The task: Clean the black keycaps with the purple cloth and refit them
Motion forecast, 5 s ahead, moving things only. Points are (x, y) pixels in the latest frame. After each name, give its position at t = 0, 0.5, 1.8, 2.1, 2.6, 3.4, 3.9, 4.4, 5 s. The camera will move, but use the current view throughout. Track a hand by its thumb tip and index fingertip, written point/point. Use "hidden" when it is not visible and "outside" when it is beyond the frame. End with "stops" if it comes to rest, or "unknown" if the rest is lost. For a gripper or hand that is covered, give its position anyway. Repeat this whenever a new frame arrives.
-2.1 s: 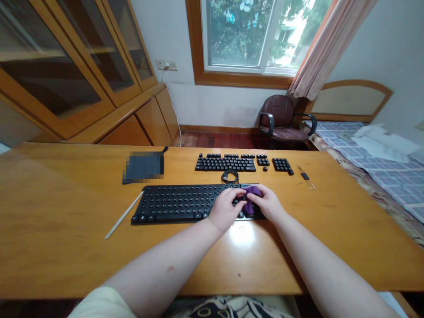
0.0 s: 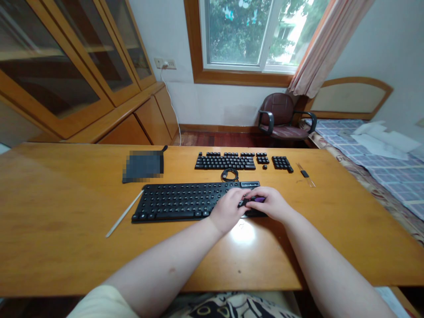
purple cloth: (258, 200) (270, 203) (269, 204) (270, 204) (268, 206) (287, 222) (288, 222) hidden hidden
black keycap: (244, 201) (262, 206) (259, 208) (260, 210) (260, 210) (259, 212) (259, 210) (260, 222) (260, 222)
left hand: (247, 207)/(251, 192) (249, 208)/(252, 201) (248, 208)/(252, 205) (249, 207)/(252, 205) (248, 207)/(252, 205) (249, 209)/(252, 208) (250, 212)/(251, 210) (251, 213)/(252, 211) (257, 227)/(252, 219)
right hand: (248, 204)/(246, 200) (263, 209)/(261, 208) (262, 210)/(260, 209) (264, 212)/(261, 210) (265, 214)/(262, 211) (261, 215)/(265, 205) (259, 206)/(266, 201) (287, 176)/(293, 170) (280, 175)/(287, 171)

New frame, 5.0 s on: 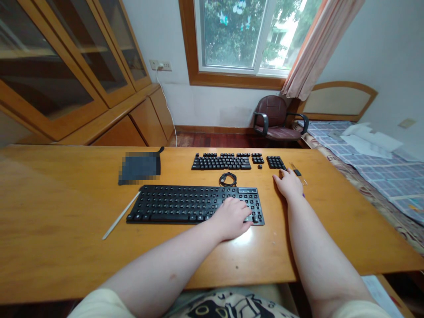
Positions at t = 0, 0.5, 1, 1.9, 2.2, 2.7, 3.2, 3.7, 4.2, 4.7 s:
purple cloth: hidden hidden (247, 202) (259, 184) (245, 193) (246, 195) (245, 194) (245, 194) (244, 187) (244, 192)
long black keycap: (284, 170) (283, 175) (237, 193) (239, 190) stops
left hand: (253, 225)/(248, 217) (253, 222)/(249, 218) (240, 193)/(241, 191) (239, 193)/(241, 186) (239, 194)/(240, 187) (239, 191)/(240, 186) (237, 189)/(237, 184) (239, 191)/(239, 186) (237, 189)/(236, 185) (239, 190)/(235, 187)
right hand: (275, 175)/(281, 170) (282, 178)/(284, 179) (236, 202)/(242, 202) (263, 181)/(259, 170) (253, 185)/(245, 188) (246, 192)/(245, 191) (245, 196)/(246, 187) (246, 187)/(243, 183) (248, 191)/(246, 188) (242, 198)/(238, 188)

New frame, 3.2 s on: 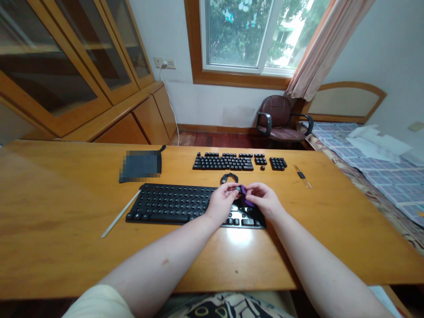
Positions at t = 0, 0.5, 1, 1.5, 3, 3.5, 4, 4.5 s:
left hand: (239, 191)/(239, 185) (240, 192)/(241, 188) (239, 190)/(238, 186) (241, 191)/(236, 188) (240, 189)/(240, 185) (246, 198)/(243, 187) (243, 195)/(240, 183) (238, 191)/(235, 186)
right hand: (247, 198)/(248, 189) (248, 189)/(245, 184) (250, 193)/(248, 189) (243, 200)/(239, 189) (246, 194)/(244, 191) (248, 190)/(246, 188) (247, 193)/(239, 188) (246, 196)/(238, 189)

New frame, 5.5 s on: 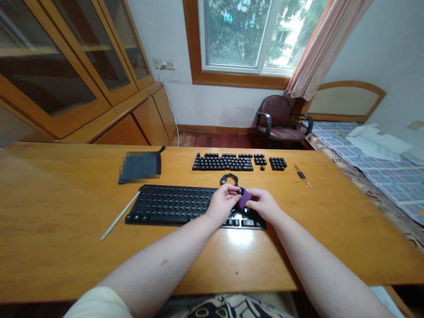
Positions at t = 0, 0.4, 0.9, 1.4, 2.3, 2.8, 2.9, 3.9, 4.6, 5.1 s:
purple cloth: (245, 198) (245, 196) (249, 189) (242, 196) (244, 196) (246, 197) (247, 196) (253, 200) (255, 198) (257, 199)
long black keycap: (240, 192) (240, 190) (238, 191) hidden hidden hidden hidden (243, 194) (247, 194) (248, 196)
left hand: (241, 196)/(238, 191) (241, 195)/(240, 186) (240, 195)/(235, 189) (242, 203)/(241, 197) (242, 201)/(239, 195) (240, 204)/(242, 199) (241, 203)/(242, 197) (241, 200)/(238, 194) (242, 203)/(246, 198) (243, 202)/(245, 201)
right hand: (243, 202)/(239, 195) (243, 201)/(240, 202) (252, 190)/(244, 192) (241, 200)/(237, 190) (244, 196)/(239, 187) (240, 201)/(239, 188) (242, 198)/(240, 187) (243, 207)/(242, 190) (244, 202)/(241, 187) (247, 203)/(244, 190)

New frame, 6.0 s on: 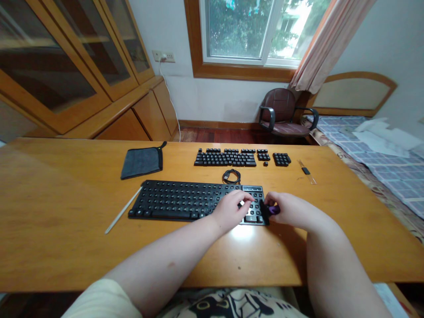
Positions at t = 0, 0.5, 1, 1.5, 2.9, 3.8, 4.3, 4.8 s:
purple cloth: (273, 209) (273, 210) (272, 213) (267, 214) stops
left hand: (249, 202)/(254, 202) (250, 203)/(254, 203) (249, 203)/(255, 203) (252, 210)/(259, 210) (261, 229)/(265, 223) (256, 228)/(259, 220) stops
right hand: (275, 216)/(267, 207) (272, 222)/(264, 211) (274, 222)/(266, 214) (271, 218)/(266, 214) (268, 218)/(265, 217) (269, 218)/(264, 216) stops

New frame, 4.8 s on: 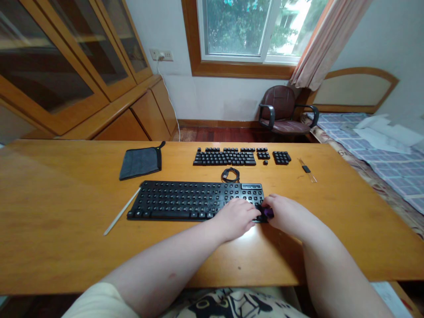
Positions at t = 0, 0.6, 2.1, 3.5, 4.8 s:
purple cloth: (268, 212) (269, 211) (270, 206) hidden (248, 194)
left hand: (256, 225)/(259, 216) (257, 225)/(260, 216) (257, 226)/(260, 217) (255, 218)/(256, 210) (242, 191)/(245, 186)
right hand: (271, 214)/(265, 212) (270, 215)/(262, 212) (268, 216)/(262, 206) (266, 170)/(263, 162) (244, 194)/(235, 190)

